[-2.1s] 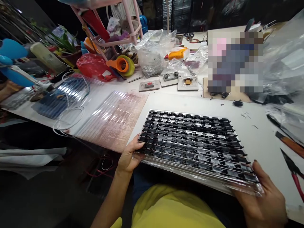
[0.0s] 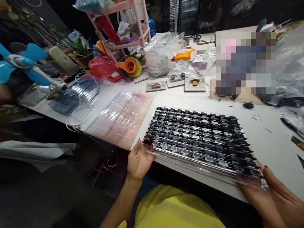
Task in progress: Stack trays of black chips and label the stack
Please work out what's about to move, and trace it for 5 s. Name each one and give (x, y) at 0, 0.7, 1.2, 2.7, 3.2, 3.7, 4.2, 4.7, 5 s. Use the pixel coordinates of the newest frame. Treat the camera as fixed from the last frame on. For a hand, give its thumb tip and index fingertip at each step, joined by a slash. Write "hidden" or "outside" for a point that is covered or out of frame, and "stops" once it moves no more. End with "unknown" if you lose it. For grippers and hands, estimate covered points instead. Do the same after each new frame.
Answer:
clear tray of black chips: (196, 141) (194, 138) (191, 133) (196, 135) (194, 133) (197, 132) (198, 133) (198, 135) (199, 137)
left hand: (140, 140)/(146, 133) (141, 140)/(146, 136) (140, 138)/(144, 127) (141, 139)/(150, 138) (141, 140)/(148, 139) (137, 135)/(150, 133) (138, 136)/(149, 137) (140, 137)/(149, 140) (140, 138)/(148, 142)
right hand: (262, 168)/(253, 152) (261, 169)/(250, 154) (263, 165)/(251, 154) (269, 174)/(249, 170) (276, 176)/(253, 172) (285, 176)/(257, 168) (288, 179)/(260, 170) (291, 181)/(263, 170) (286, 173)/(264, 171)

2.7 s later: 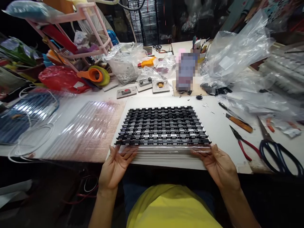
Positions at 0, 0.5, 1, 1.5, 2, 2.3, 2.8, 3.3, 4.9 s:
clear tray of black chips: (162, 129) (160, 128) (161, 125) (161, 126) (162, 128) (163, 129) (158, 136) (150, 141) (163, 142)
left hand: (115, 146)/(122, 142) (115, 148)/(120, 144) (108, 143)/(120, 138) (108, 143)/(120, 141) (112, 144)/(120, 144) (111, 145)/(119, 147) (103, 143)/(115, 133) (134, 168)/(127, 152) (121, 132)/(121, 125)
right hand: (212, 144)/(201, 145) (214, 143)/(203, 146) (218, 141)/(205, 141) (219, 143)/(207, 142) (221, 144)/(210, 142) (221, 139)/(211, 143) (196, 169)/(185, 176) (193, 141)/(189, 132) (204, 135)/(204, 126)

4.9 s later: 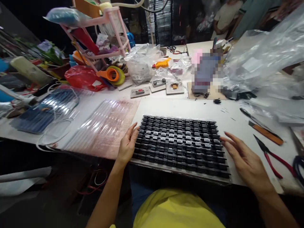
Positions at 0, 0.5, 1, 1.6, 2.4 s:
left hand: (137, 131)/(136, 124) (130, 131)/(128, 120) (131, 131)/(125, 120) (133, 131)/(125, 120) (138, 129)/(134, 119)
right hand: (226, 143)/(224, 133) (241, 139)/(233, 128) (243, 140)/(234, 129) (252, 142)/(239, 129) (228, 138)/(221, 125)

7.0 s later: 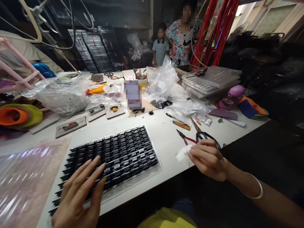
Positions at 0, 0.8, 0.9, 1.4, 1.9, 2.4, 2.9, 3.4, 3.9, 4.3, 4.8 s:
small white paper label: (183, 153) (177, 151) (175, 154) (172, 152) (175, 174) (179, 183) (173, 162) (153, 137) (158, 139) (161, 140) (165, 147)
left hand: (103, 182)/(102, 165) (165, 163)/(169, 164) (163, 163)/(168, 164) (159, 165)/(167, 160) (167, 175)/(175, 171) (172, 185)/(173, 183) (160, 169)/(168, 169) (155, 143)/(152, 141) (160, 141)/(159, 143) (159, 142)/(159, 141) (164, 153)/(166, 156)
right hand: (193, 154)/(189, 162) (185, 152)/(181, 151) (180, 151)/(178, 145) (175, 152)/(173, 144) (175, 174)/(172, 161) (175, 143)/(176, 140) (158, 162)/(154, 160) (173, 125)/(171, 127) (157, 133)/(158, 138) (187, 127)/(183, 129) (187, 133)/(186, 133)

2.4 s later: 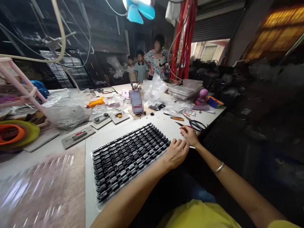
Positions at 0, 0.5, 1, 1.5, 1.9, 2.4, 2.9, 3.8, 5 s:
small white paper label: (191, 147) (184, 133) (166, 123) (168, 125) (170, 126) (173, 132) (175, 131) (172, 133) (173, 135)
black pen: (169, 115) (169, 115) (169, 115) (169, 115) (169, 115) (169, 115) (169, 115) (189, 114) (189, 125)
left hand: (187, 149)/(187, 151) (179, 135)/(184, 135) (169, 125)/(165, 127) (170, 126)/(169, 129) (170, 127)/(169, 127) (174, 135)/(176, 138) (175, 138)/(180, 137) (180, 144)/(175, 136) (181, 145)/(175, 138)
right hand: (179, 128)/(178, 128) (172, 141)/(169, 142) (174, 116)/(173, 118) (167, 121)/(168, 125) (182, 118)/(180, 120) (183, 123)/(182, 123) (179, 118)/(175, 118) (182, 122)/(183, 122) (177, 131)/(179, 132)

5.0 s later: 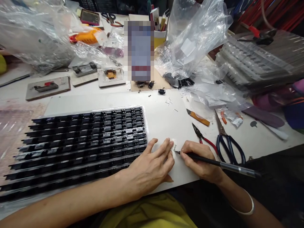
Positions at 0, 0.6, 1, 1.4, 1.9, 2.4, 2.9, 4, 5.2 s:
small white paper label: (174, 148) (175, 150) (176, 170) (184, 171) (187, 175) (176, 154) (175, 153) (169, 149) (167, 149)
black pen: (218, 164) (191, 199) (198, 202) (205, 211) (211, 218) (185, 169) (219, 204) (209, 152) (209, 155)
left hand: (174, 179)/(173, 155) (165, 164)/(174, 153) (157, 154)/(170, 152) (172, 180)/(186, 169) (171, 165)/(184, 160) (173, 179)/(174, 160) (169, 192)/(169, 160) (167, 188)/(167, 155) (166, 186)/(166, 154)
right hand: (183, 152)/(185, 158) (177, 174)/(175, 157) (189, 186)/(182, 185) (189, 180)/(186, 180) (198, 185)/(196, 188) (183, 148)/(180, 147) (189, 172)/(182, 158) (174, 149)/(177, 153) (175, 147)/(177, 153)

